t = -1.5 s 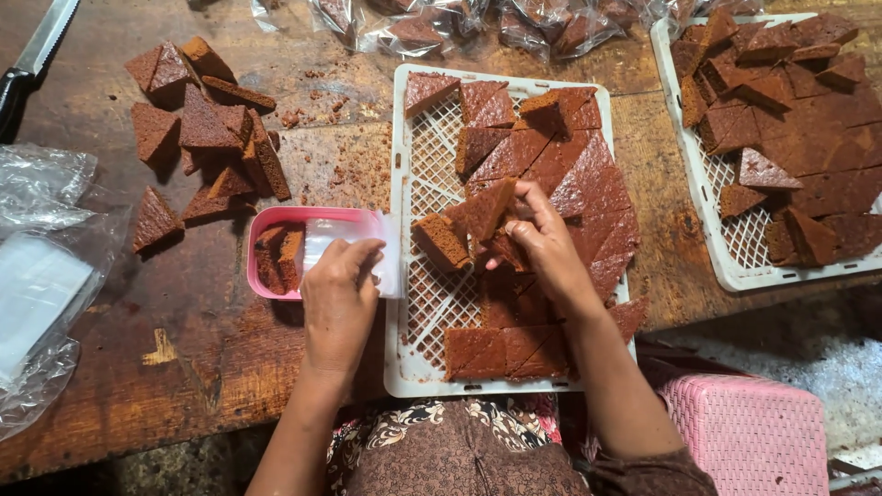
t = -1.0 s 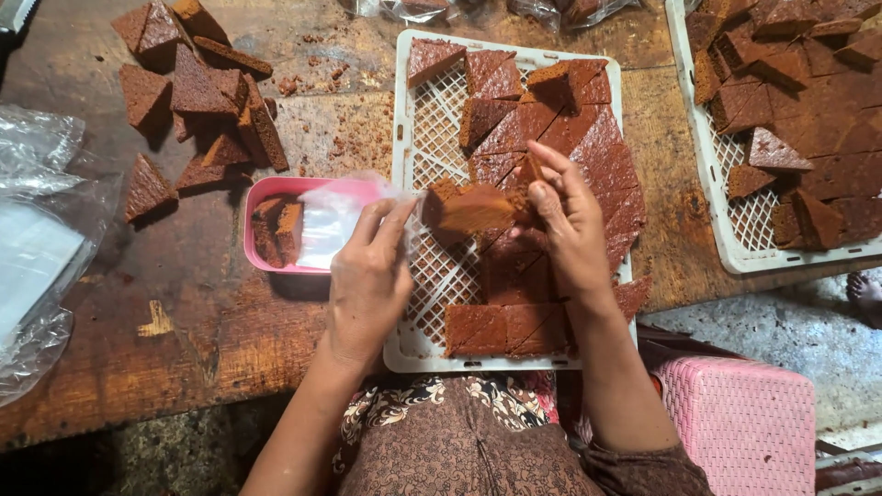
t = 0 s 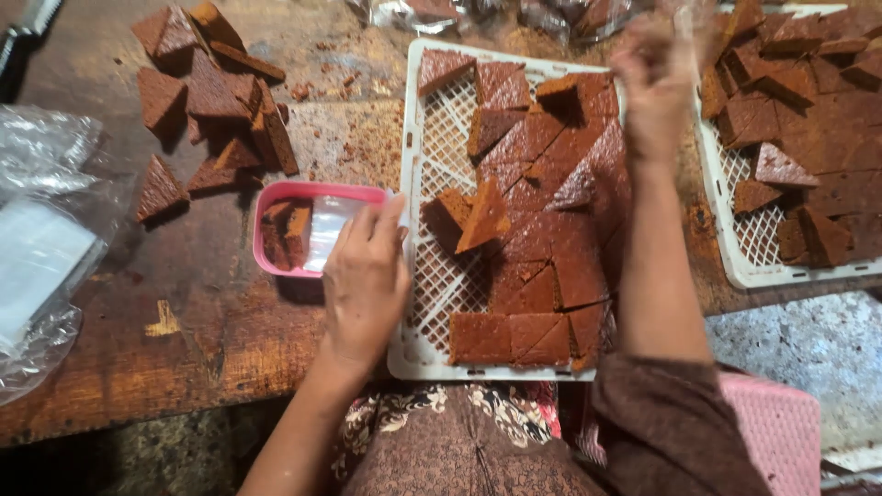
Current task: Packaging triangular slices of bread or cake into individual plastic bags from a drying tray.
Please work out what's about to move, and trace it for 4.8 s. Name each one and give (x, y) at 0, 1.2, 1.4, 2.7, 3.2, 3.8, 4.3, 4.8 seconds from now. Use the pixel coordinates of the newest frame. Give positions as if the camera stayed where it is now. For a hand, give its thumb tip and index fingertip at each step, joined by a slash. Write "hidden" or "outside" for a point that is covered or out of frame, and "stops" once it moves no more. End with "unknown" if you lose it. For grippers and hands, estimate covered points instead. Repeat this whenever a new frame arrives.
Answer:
triangular brown cake slice: (560, 95) (494, 213) hidden hidden hidden hidden hidden hidden
triangular brown cake slice: (484, 218) (484, 218) (484, 218) (437, 203) (476, 103) hidden hidden hidden
triangular brown cake slice: (441, 69) (441, 69) (441, 69) (441, 69) (441, 69) (466, 55) (474, 241) hidden
small clear plastic bag: (345, 231) (507, 215) hidden hidden hidden hidden hidden hidden
small clear plastic bag: hidden hidden (340, 231) (366, 178) (506, 81) hidden hidden hidden
small clear plastic bag: hidden hidden hidden hidden hidden (362, 222) (406, 189) hidden
left hand: (402, 237)/(408, 193) (482, 292)/(532, 256) (404, 243)/(400, 194) (423, 256)/(426, 188) (425, 231)/(442, 184) (384, 242)/(393, 222) (425, 234)/(450, 171) (401, 236)/(396, 189)
right hand: (609, 54)/(680, 10) (506, 216)/(518, 180) (532, 180)/(543, 127) (462, 220)/(469, 201) (522, 91)/(522, 80) (455, 62)/(476, 42) (485, 263)/(485, 219) (530, 42)/(506, 9)

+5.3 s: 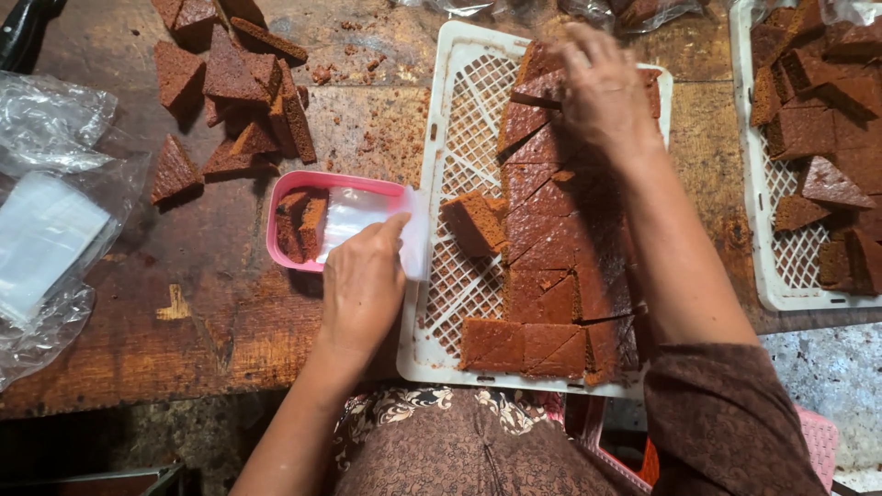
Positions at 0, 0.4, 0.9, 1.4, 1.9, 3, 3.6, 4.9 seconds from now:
triangular brown cake slice: (540, 61) (549, 66) (495, 266) hidden hidden hidden hidden hidden
triangular brown cake slice: (540, 90) (540, 90) (540, 90) (540, 90) (573, 94) (488, 293) hidden hidden
triangular brown cake slice: (520, 125) (520, 125) (520, 125) (520, 125) (520, 125) (520, 125) (520, 125) (489, 229)
small clear plastic bag: (378, 225) (380, 224) (433, 217) (672, 44) hidden hidden hidden hidden
small clear plastic bag: hidden hidden hidden (363, 224) (386, 227) (409, 235) hidden hidden
small clear plastic bag: hidden hidden hidden hidden hidden hidden (362, 221) (465, 213)
left hand: (383, 248)/(404, 213) (380, 251)/(393, 225) (438, 259)/(465, 185) (421, 243)/(445, 193) (390, 249)/(408, 224) (436, 278)/(460, 217) (412, 243)/(403, 188) (460, 280)/(495, 220)
right hand: (581, 87)/(560, 48) (531, 89)/(569, 42) (519, 290)/(520, 250) (648, 36)/(686, 0) (579, 117)/(586, 90) (497, 308)/(502, 263) (565, 98)/(517, 67) (497, 273)/(508, 254)

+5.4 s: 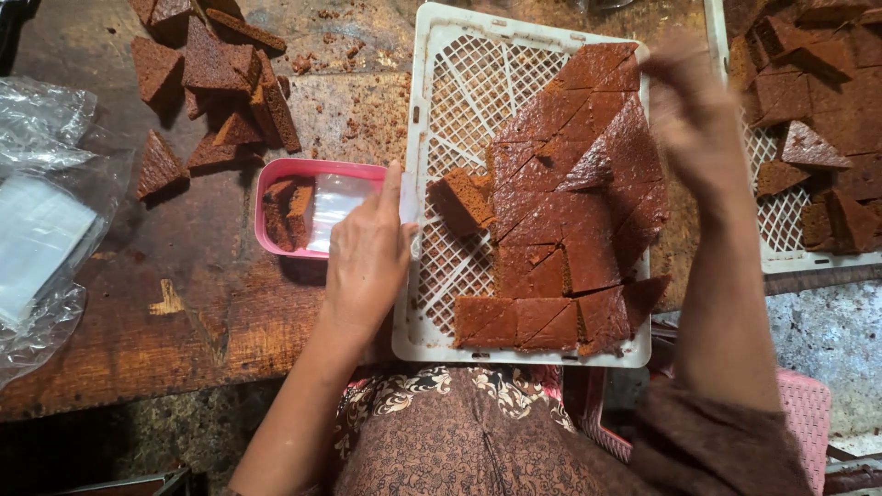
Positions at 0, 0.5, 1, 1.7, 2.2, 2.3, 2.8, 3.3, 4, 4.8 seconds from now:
triangular brown cake slice: (588, 169) (577, 197) (487, 195) hidden hidden hidden hidden hidden hidden hidden
triangular brown cake slice: (471, 194) (471, 194) (480, 189) (493, 180) (568, 183) (595, 164) (558, 195) (554, 222) (561, 218) (597, 225)
triangular brown cake slice: (455, 204) (455, 204) (463, 204) (479, 204) (550, 205) (579, 170) (528, 225) (545, 246) stops
small clear plastic bag: (351, 207) (379, 206) (495, 198) hidden hidden hidden hidden hidden hidden hidden
small clear plastic bag: hidden hidden hidden (351, 210) (381, 210) stops
left hand: (419, 216)/(393, 162) (384, 232)/(410, 206) (494, 266)/(543, 239) (387, 225)/(396, 201) (378, 227)/(394, 201) (373, 226)/(390, 199) (368, 230)/(395, 208) (366, 226)/(393, 208) (367, 226)/(393, 209) (358, 229)/(383, 202)
right hand: (654, 111)/(637, 61) (587, 226)/(587, 176) (502, 239)/(526, 203) (480, 194)/(491, 181) (565, 186)/(586, 179) (576, 190)/(603, 176) (549, 241)/(552, 228) (532, 248)/(544, 197) (544, 232)/(545, 207) (605, 228)/(583, 198)

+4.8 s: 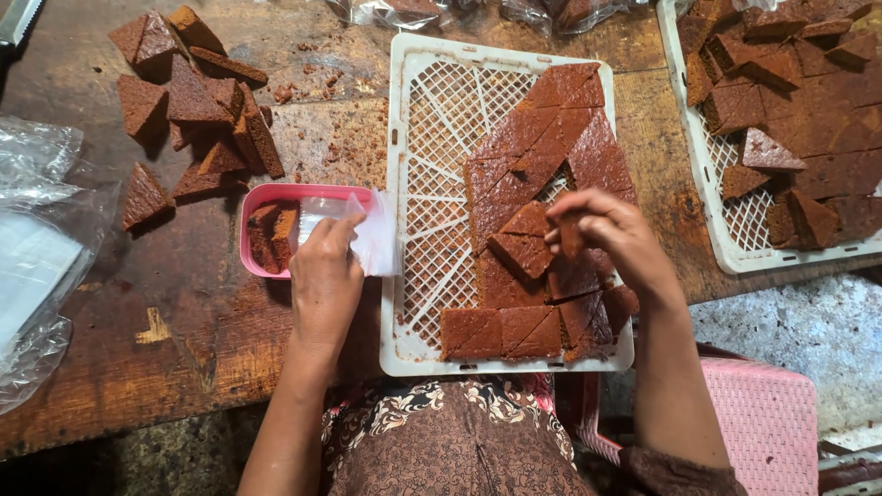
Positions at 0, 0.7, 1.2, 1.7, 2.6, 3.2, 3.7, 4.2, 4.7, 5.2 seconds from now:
triangular brown cake slice: (569, 234) (493, 241) hidden hidden hidden hidden hidden hidden hidden hidden
triangular brown cake slice: (520, 255) (520, 255) (520, 255) (520, 255) (520, 255) (520, 255) (524, 261) (499, 242) (444, 219) hidden
triangular brown cake slice: (528, 220) (528, 220) (528, 220) (584, 208) (455, 228) hidden hidden hidden hidden hidden
triangular brown cake slice: (481, 340) (481, 340) (481, 340) (481, 340) (481, 340) (481, 340) (481, 340) (481, 340) (495, 298) (508, 256)
small clear plastic bag: (362, 230) (482, 218) hidden hidden hidden hidden hidden hidden hidden hidden
small clear plastic bag: hidden hidden (343, 229) (352, 233) (443, 226) (679, 55) hidden hidden hidden hidden
small clear plastic bag: hidden hidden hidden hidden hidden (331, 234) (359, 234) (355, 233) (449, 213) hidden
left hand: (341, 249)/(364, 222) (459, 289)/(502, 236) (373, 237)/(366, 195) (375, 237)/(370, 225) (430, 281)/(465, 227) (386, 236)/(381, 200) (359, 245)/(365, 230) (368, 248)/(380, 218) (456, 277)/(477, 247) (372, 250)/(370, 199)
right hand: (576, 237)/(554, 209) (488, 267)/(501, 245) (537, 185)/(539, 172) (552, 218)/(584, 177) (460, 270)/(475, 256) (615, 161)/(637, 121) (501, 261)/(516, 230) (499, 276)/(506, 226) (462, 254)/(477, 218) (478, 356)/(426, 286)

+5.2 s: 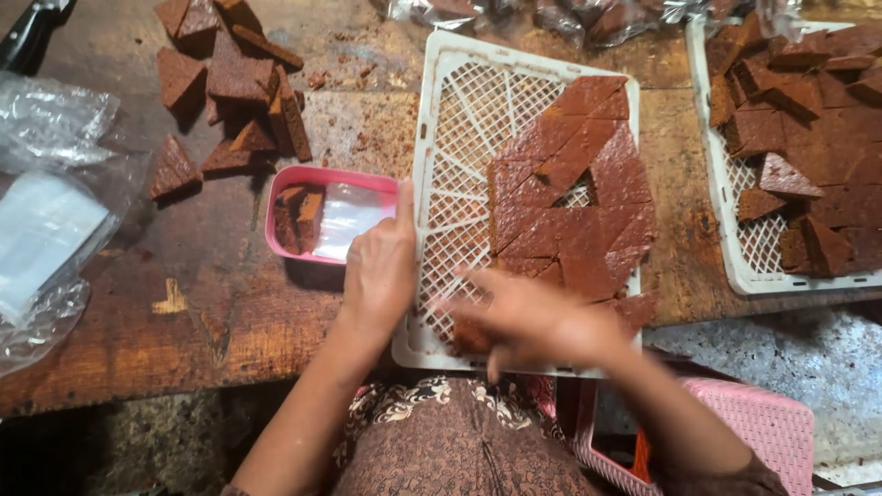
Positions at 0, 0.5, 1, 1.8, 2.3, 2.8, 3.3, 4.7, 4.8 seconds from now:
triangular brown cake slice: (530, 257) (546, 218) (573, 221) hidden hidden hidden hidden hidden hidden
triangular brown cake slice: (470, 332) (531, 235) (536, 237) (536, 237) (525, 235) (517, 230) hidden hidden hidden
triangular brown cake slice: hidden hidden hidden (609, 92) (609, 92) (609, 92) hidden (586, 87) (586, 102)
small clear plastic bag: (356, 218) (386, 215) (394, 210) hidden hidden hidden hidden hidden hidden
small clear plastic bag: hidden hidden hidden (357, 218) (383, 221) (518, 223) hidden hidden hidden
left hand: (399, 238)/(404, 187) (397, 234)/(413, 220) (405, 244)/(430, 202) (416, 228)/(415, 187) (398, 241)/(412, 222) (524, 286)/(553, 267) (398, 227)/(409, 186) (393, 232)/(407, 185) (403, 221)/(410, 219)
right hand: (497, 350)/(450, 278) (525, 237)/(540, 191) (591, 230)/(606, 183) (634, 140)/(662, 129) (525, 250)/(537, 235) (498, 255)/(524, 228) (618, 66)/(609, 44) (607, 93)/(586, 53) (610, 101)/(592, 76)

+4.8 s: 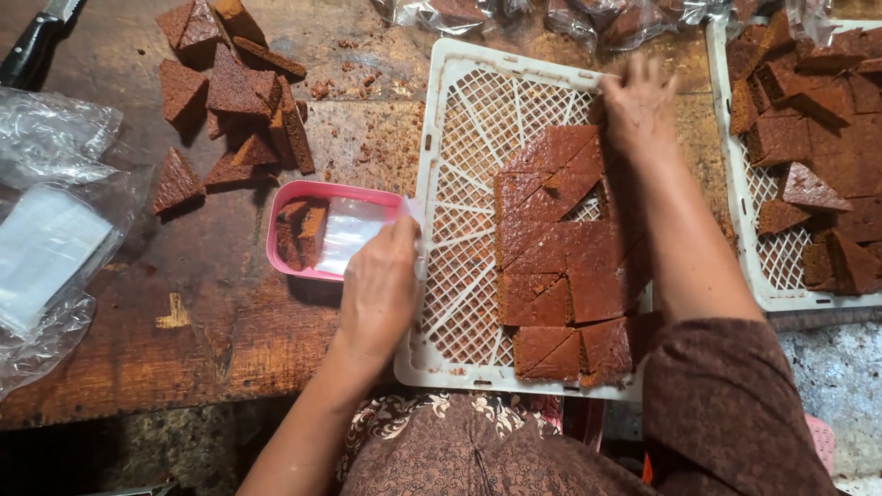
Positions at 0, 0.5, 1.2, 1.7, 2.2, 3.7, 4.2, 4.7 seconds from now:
triangular brown cake slice: (599, 107) (519, 258) hidden hidden hidden hidden hidden hidden
triangular brown cake slice: (636, 119) (636, 119) (628, 113) (551, 211) (530, 203) hidden hidden hidden
triangular brown cake slice: hidden hidden hidden hidden hidden (532, 257) (486, 224) hidden
small clear plastic bag: (375, 229) (416, 202) hidden hidden hidden hidden hidden hidden
small clear plastic bag: hidden hidden (360, 229) (390, 199) (538, 209) hidden hidden hidden
small clear plastic bag: hidden hidden hidden hidden hidden (428, 209) (497, 222) hidden
left hand: (406, 240)/(413, 237) (436, 256)/(441, 198) (402, 244)/(409, 210) (420, 244)/(433, 208) (485, 275)/(532, 248) (440, 265)/(458, 209) (510, 301)/(551, 263) (414, 250)/(408, 209)
right hand: (624, 105)/(606, 79) (538, 280)/(529, 233) (643, 121)/(629, 88) (558, 245)/(553, 177) (541, 183)/(558, 161) (570, 276)/(550, 233) (505, 271)/(513, 243) (558, 190)/(547, 183)

